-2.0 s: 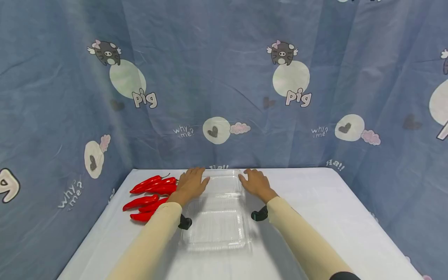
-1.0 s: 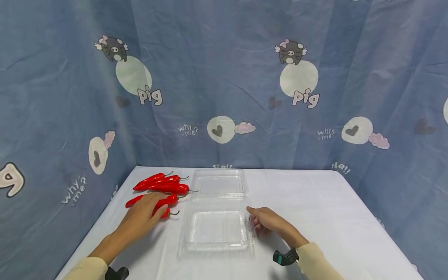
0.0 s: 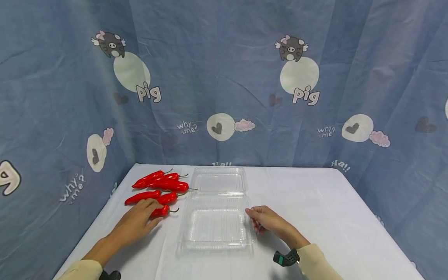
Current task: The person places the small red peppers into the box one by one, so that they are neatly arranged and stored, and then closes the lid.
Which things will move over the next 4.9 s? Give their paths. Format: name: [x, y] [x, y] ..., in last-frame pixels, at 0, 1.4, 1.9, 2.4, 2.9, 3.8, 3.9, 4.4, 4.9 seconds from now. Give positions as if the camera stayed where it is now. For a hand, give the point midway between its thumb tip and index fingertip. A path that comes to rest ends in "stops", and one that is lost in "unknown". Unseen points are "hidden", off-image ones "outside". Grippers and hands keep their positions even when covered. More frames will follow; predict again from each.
small red pepper: [155, 212] [154, 204] [173, 199] [194, 201] [214, 204] [222, 210] [222, 210] [220, 210] [217, 220]
left hand: [156, 214] [153, 203] [172, 199] [194, 201] [213, 204] [221, 210] [221, 210] [219, 208] [209, 201]

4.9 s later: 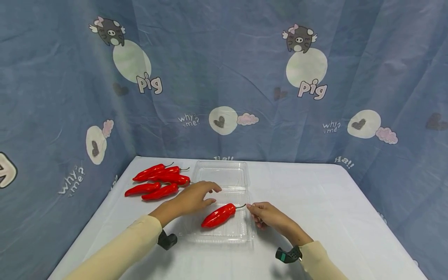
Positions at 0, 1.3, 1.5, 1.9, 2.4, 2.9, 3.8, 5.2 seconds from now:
small red pepper: [161, 192] [163, 189] [163, 190] [164, 192] [161, 192] [162, 192] [189, 195] [222, 223]
left hand: [211, 197] [166, 188] [165, 190] [164, 193] [162, 193] [163, 192] [191, 196] [222, 224]

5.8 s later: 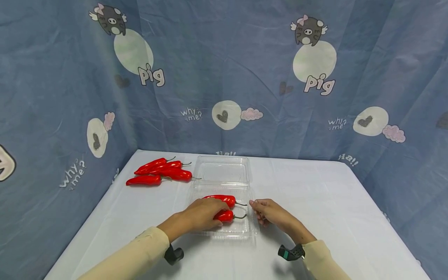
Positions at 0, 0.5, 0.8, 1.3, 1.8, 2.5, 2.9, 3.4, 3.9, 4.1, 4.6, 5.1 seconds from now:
small red pepper: [144, 180] [144, 180] [144, 180] [144, 180] [144, 180] [152, 177] [147, 179] [147, 180] [148, 185] [148, 185] [148, 186] [156, 185]
left hand: [219, 218] [218, 217] [215, 213] [202, 195] [182, 186] [156, 178] [147, 179] [145, 182] [148, 185] [148, 186] [148, 188] [157, 187]

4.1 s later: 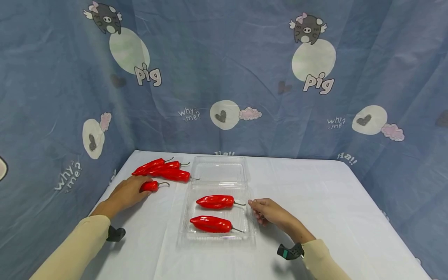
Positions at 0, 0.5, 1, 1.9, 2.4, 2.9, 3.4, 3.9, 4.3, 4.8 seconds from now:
small red pepper: [146, 187] [145, 188] [153, 187] [178, 191] [190, 196] [200, 201] [213, 206] [218, 211] stops
left hand: [146, 187] [146, 189] [154, 188] [180, 195] [191, 200] [202, 203] [215, 209] [219, 214] stops

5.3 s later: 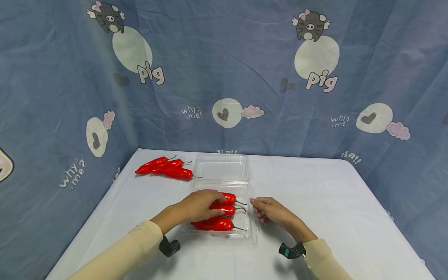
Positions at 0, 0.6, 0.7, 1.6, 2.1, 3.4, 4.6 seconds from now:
small red pepper: [174, 173] [174, 173] [174, 173] [178, 172] [178, 173] [165, 174] [188, 178]
left hand: [217, 208] [197, 187] [193, 182] [179, 172] [178, 174] [164, 175] [189, 180]

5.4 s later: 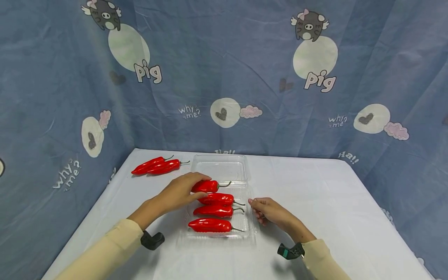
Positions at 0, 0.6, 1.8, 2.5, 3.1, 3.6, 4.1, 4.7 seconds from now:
small red pepper: [202, 187] [213, 191] [216, 200] stops
left hand: [202, 188] [214, 193] [216, 197] [186, 173] [167, 168] [165, 165] [165, 171] [162, 172]

